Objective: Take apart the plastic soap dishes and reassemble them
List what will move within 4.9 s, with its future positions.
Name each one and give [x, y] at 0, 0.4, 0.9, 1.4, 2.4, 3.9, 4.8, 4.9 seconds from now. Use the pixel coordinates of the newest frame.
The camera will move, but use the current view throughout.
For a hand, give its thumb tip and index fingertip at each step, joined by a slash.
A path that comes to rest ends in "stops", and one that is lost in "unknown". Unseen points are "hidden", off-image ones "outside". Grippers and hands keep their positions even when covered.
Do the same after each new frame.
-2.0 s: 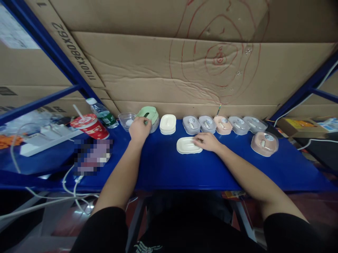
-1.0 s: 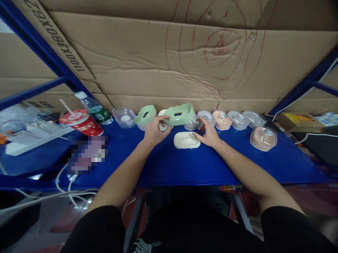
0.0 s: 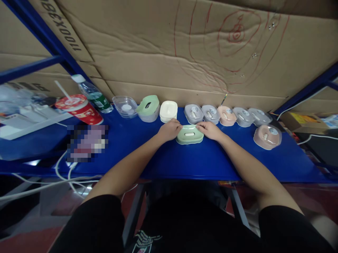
green slotted soap tray: [190, 134] [189, 135] [189, 136] [189, 136] [190, 138] [194, 136] [218, 136] [227, 137]
clear soap dish lid: [125, 105] [125, 105] [126, 106] [161, 94] [190, 133] [195, 132] [218, 133] [227, 134]
left hand: [181, 127]/[182, 131] [146, 103]/[147, 100] [137, 112]/[130, 111] [146, 93]/[143, 100] [181, 128]/[180, 129] [186, 130]/[184, 121] [181, 127]/[179, 117] [178, 125]/[175, 116]
right hand: [196, 127]/[195, 130] [197, 128]/[195, 129] [197, 128]/[195, 130] [197, 127]/[197, 118] [196, 145]/[196, 128] [194, 133]/[195, 124] [184, 140]/[186, 124] [195, 126]/[200, 116]

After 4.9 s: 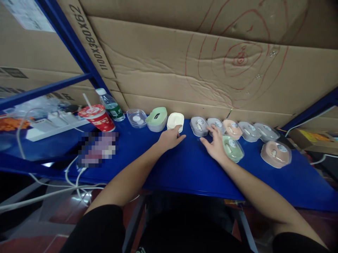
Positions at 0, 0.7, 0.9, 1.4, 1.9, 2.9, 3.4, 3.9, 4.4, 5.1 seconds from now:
green slotted soap tray: [233, 150] [254, 152] stops
clear soap dish lid: [233, 147] [255, 149] stops
cream soap dish base: [175, 121] [175, 121] [176, 120] [196, 141] [195, 147] [200, 151] [200, 151] [197, 154] hidden hidden
green slotted soap tray: [157, 117] [157, 117] [157, 117] [157, 117] [157, 117] [167, 104] [195, 145] stops
left hand: [184, 136]/[181, 126] [176, 130]/[175, 126] [176, 130]/[175, 126] [189, 140]/[183, 140] [180, 128]/[177, 127] [163, 115]/[157, 111] [188, 137]/[182, 141] [187, 137]/[187, 137] [187, 136]/[188, 135] [143, 125]/[142, 121]
right hand: [200, 138]/[205, 128] [234, 124]/[239, 120] [237, 124]/[242, 119] [216, 131]/[216, 125] [204, 139]/[202, 138] [202, 138]/[201, 132] [199, 147]/[195, 135] [201, 138]/[197, 136] [200, 140]/[197, 139] [200, 141]/[198, 140]

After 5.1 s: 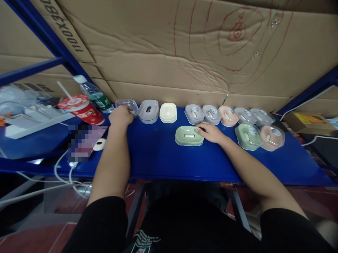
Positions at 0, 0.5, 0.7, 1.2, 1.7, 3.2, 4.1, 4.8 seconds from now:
green slotted soap tray: [189, 136] [189, 136] [190, 137] [190, 137] [191, 138] [189, 134] [195, 138] [227, 138]
clear soap dish lid: [127, 107] [130, 84] [177, 106] [189, 132] [192, 134] [190, 131] [195, 134] [227, 135]
left hand: [135, 116]/[133, 112] [133, 92]/[125, 90] [168, 108]/[163, 103] [182, 127]/[178, 126] [185, 128]/[180, 129] [183, 128]/[180, 128] [186, 128]/[181, 136] [184, 130]/[181, 125]
right hand: [195, 130]/[193, 129] [195, 129]/[193, 127] [194, 132]/[199, 111] [194, 143]/[191, 122] [195, 147]/[190, 123] [192, 142]/[189, 121] [196, 145]/[195, 125] [188, 146]/[187, 133]

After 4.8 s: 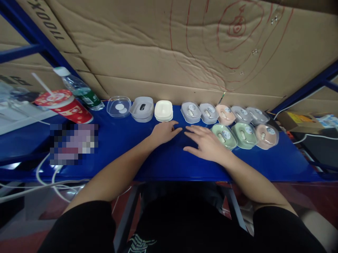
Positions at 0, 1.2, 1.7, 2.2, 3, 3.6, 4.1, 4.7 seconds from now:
green slotted soap tray: [224, 138] [235, 137] stops
clear soap dish lid: [225, 134] [235, 133] stops
cream soap dish base: [164, 110] [179, 129] [185, 142] [186, 141] [186, 143] [183, 145] hidden hidden
grey slotted soap tray: [143, 108] [143, 108] [143, 108] [144, 107] [188, 124] [183, 137] [183, 135] [182, 134]
clear soap dish lid: [119, 106] [119, 106] [119, 106] [119, 106] [119, 106] [119, 106] [121, 107] [116, 92]
left hand: [180, 129]/[178, 124] [174, 141]/[176, 140] [169, 121]/[167, 116] [148, 118]/[146, 115] unknown
right hand: [185, 146]/[184, 133] [210, 114]/[211, 109] [187, 140]/[185, 134] [187, 139]/[185, 133] [189, 136]/[194, 111] [185, 148]/[185, 125] [184, 145]/[182, 127] [185, 144]/[184, 121]

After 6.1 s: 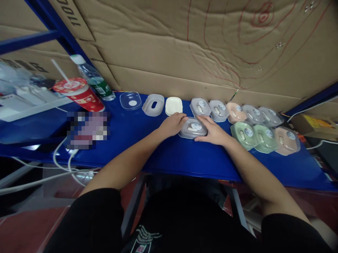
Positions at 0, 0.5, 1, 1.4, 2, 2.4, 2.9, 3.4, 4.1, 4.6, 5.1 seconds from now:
grey slotted soap tray: [192, 130] [213, 136] [232, 133] stops
clear soap dish lid: [193, 126] [213, 132] [233, 129] stops
cream soap dish base: [174, 106] [174, 106] [174, 107] [180, 121] [190, 128] [191, 128] [190, 133] [189, 137] hidden hidden hidden
grey slotted soap tray: [153, 105] [153, 105] [153, 105] [153, 105] [154, 103] [186, 105] [192, 120] [191, 128] stops
clear soap dish lid: [130, 101] [130, 101] [130, 101] [130, 101] [130, 101] [130, 101] [130, 101] [130, 101] [131, 99] [179, 106] [191, 125]
left hand: [187, 118]/[187, 120] [204, 142]/[208, 132] [180, 117]/[178, 111] [187, 126]/[178, 129] [160, 116]/[157, 112] [176, 105]/[170, 103] [183, 113]/[178, 122] [186, 118]/[188, 120] [148, 104]/[141, 101] [170, 101]/[168, 97] unknown
right hand: [194, 142]/[195, 116] [219, 133]/[209, 128] [198, 135]/[203, 135] [201, 131]/[207, 131] [196, 137]/[194, 130] [196, 131]/[204, 108] [198, 129]/[206, 114] [195, 139]/[195, 125] [194, 141]/[192, 125] [194, 133]/[204, 107] [193, 136]/[192, 118]

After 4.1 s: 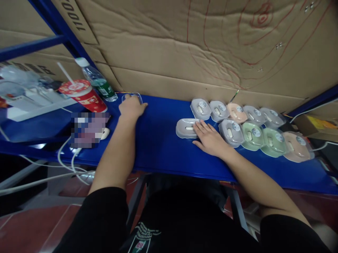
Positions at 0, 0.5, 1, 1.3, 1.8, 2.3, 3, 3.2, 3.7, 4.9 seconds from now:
grey slotted soap tray: [189, 128] [191, 127] [189, 129] [191, 128] [189, 129] [189, 130] [188, 132] [201, 133] [213, 128] [213, 128]
clear soap dish lid: [132, 99] [178, 106] [190, 125] [192, 124] [189, 126] [189, 126] [189, 129] [203, 126] [213, 124] [213, 124]
grey soap dish with clear lid: [201, 109] [201, 109] [201, 109] [201, 109] [201, 109] [201, 109] [201, 109] [201, 109] [201, 109] [193, 111]
left hand: [149, 104]/[143, 101] [170, 101]/[168, 97] unknown
right hand: [194, 141]/[192, 125] [194, 133]/[204, 107] [193, 136]/[192, 118] [193, 135]/[194, 118] [192, 137]/[194, 119] [195, 138]/[194, 121] [202, 130]/[193, 123] [195, 135]/[190, 127] [192, 139]/[189, 133] [193, 136]/[190, 131]

